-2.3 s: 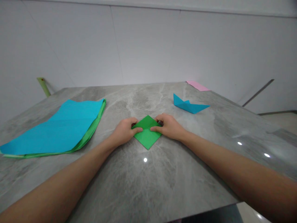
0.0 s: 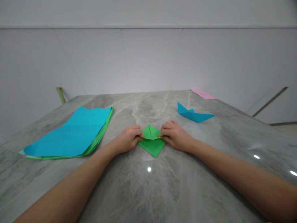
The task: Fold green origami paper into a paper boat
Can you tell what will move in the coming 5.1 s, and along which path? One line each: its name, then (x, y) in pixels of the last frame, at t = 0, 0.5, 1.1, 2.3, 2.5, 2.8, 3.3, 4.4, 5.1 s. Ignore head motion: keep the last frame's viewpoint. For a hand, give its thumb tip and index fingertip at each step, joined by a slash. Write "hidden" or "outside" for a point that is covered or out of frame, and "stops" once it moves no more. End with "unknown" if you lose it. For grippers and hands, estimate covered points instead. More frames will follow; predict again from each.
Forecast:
folded green origami paper: (152, 140) (153, 138) (152, 138) (152, 133) (156, 134) (160, 137) stops
left hand: (141, 138)/(141, 142) (147, 150)/(154, 136) (148, 149)/(151, 131) (148, 146)/(153, 142) (149, 144)/(151, 140) (151, 147)/(150, 138) (149, 146)/(150, 139) (148, 145)/(148, 147) (149, 144)/(149, 147)
right hand: (161, 136)/(160, 139) (163, 136)/(158, 138) (157, 145)/(150, 146) (161, 141)/(152, 141) (158, 139)/(159, 144) (158, 141)/(153, 132) (156, 142)/(148, 132) (158, 139)/(149, 135) (159, 139)/(149, 131)

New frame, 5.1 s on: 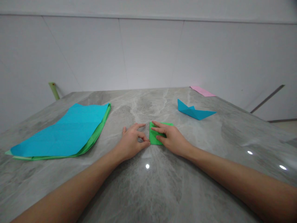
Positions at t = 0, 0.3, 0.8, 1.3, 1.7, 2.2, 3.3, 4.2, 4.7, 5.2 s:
folded green origami paper: (161, 134) (160, 133) (158, 130) (158, 129) (158, 129) (155, 132) (145, 132) (145, 134) stops
left hand: (149, 142)/(148, 146) (149, 143)/(152, 139) (151, 141)/(153, 135) (150, 140)/(150, 135) (149, 140)/(149, 142) (150, 138)/(151, 136) (149, 135)/(155, 126) (143, 139)/(158, 132) (143, 138)/(157, 130) (142, 143)/(157, 135)
right hand: (159, 137)/(149, 129) (158, 136)/(148, 128) (157, 133)/(153, 129) (158, 134)/(154, 128) (158, 133)/(153, 127) (157, 135)/(148, 131) (157, 128)/(161, 121) (164, 124)/(160, 120) (162, 126)/(161, 127) (161, 124)/(162, 124)

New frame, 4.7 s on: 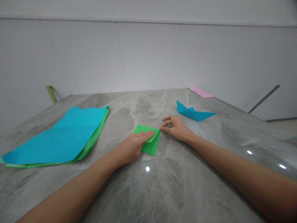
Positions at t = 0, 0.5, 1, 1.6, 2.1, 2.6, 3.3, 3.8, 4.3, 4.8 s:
folded green origami paper: (147, 138) (145, 139) (146, 140) (142, 136) stops
left hand: (143, 141)/(156, 133) (142, 146)/(157, 137) (153, 153)/(158, 138) (146, 146)/(153, 134) (146, 145)/(152, 134) (150, 148)/(153, 134) (148, 139)/(152, 134) (150, 144)/(155, 140) (147, 147)/(155, 142) (148, 146)/(155, 142)
right hand: (162, 128)/(161, 129) (161, 126)/(162, 126) (160, 126)/(161, 124) (161, 129)/(161, 125) (153, 140)/(155, 122) (153, 140)/(155, 122) (152, 146)/(155, 123) (152, 145)/(155, 123) (153, 144)/(155, 126) (154, 147)/(154, 126)

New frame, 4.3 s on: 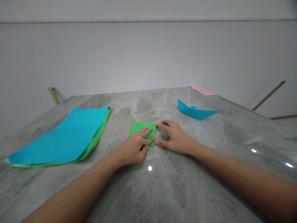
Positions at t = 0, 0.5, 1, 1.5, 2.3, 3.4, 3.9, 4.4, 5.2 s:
folded green origami paper: (142, 133) (143, 134) (144, 134) (144, 134) (144, 134) (144, 134) (148, 135) (149, 136) (155, 133)
left hand: (148, 146)/(156, 141) (149, 146)/(157, 141) (150, 145)/(157, 142) (151, 146)/(157, 143) (153, 145)/(158, 143) (151, 144)/(154, 135) (152, 147)/(159, 138) (153, 152)/(154, 139) (146, 130)/(145, 125)
right hand: (155, 143)/(156, 125) (156, 146)/(156, 125) (156, 146)/(156, 125) (156, 146)/(156, 125) (156, 145)/(156, 124) (159, 150)/(165, 157) (162, 132)/(160, 133) (161, 141)/(157, 137) (157, 140)/(161, 140)

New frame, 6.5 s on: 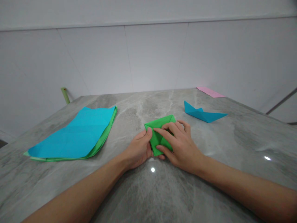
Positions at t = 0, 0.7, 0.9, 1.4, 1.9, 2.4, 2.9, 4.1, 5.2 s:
folded green origami paper: (162, 134) (160, 133) (160, 133) (154, 132) (164, 137) stops
left hand: (153, 128)/(164, 129) (151, 125)/(166, 128) (153, 127)/(164, 128) (146, 132)/(142, 120) (157, 151)/(156, 138) (154, 152)/(153, 135) (155, 151)/(155, 129) (162, 156)/(153, 128) (155, 154)/(152, 128)
right hand: (158, 143)/(154, 131) (159, 145)/(153, 132) (159, 143)/(153, 131) (161, 144)/(159, 134) (164, 145)/(153, 135) (161, 148)/(150, 138) (161, 148)/(151, 138) (160, 150)/(150, 144) (160, 151)/(156, 153)

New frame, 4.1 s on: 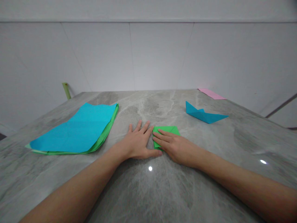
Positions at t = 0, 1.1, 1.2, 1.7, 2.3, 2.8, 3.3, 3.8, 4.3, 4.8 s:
folded green origami paper: (167, 138) (167, 137) (166, 138) (166, 138) (166, 139) (166, 141) (166, 141) (166, 141) (170, 147) (172, 145)
left hand: (163, 154)/(154, 126) (156, 152)/(153, 127) (155, 152)/(152, 127) (154, 149)/(159, 132) (152, 145)/(159, 132) (153, 146)/(162, 133) (153, 147)/(161, 136) (153, 147)/(161, 135) (152, 152)/(164, 150) (173, 156)/(169, 148)
right hand: (161, 148)/(151, 142) (161, 148)/(157, 150) (161, 148)/(157, 150) (159, 149)/(155, 151) (157, 152)/(154, 155) (166, 143)/(161, 144) (167, 149)/(160, 143) (177, 160)/(162, 135) (172, 159)/(166, 122) (167, 155)/(167, 121)

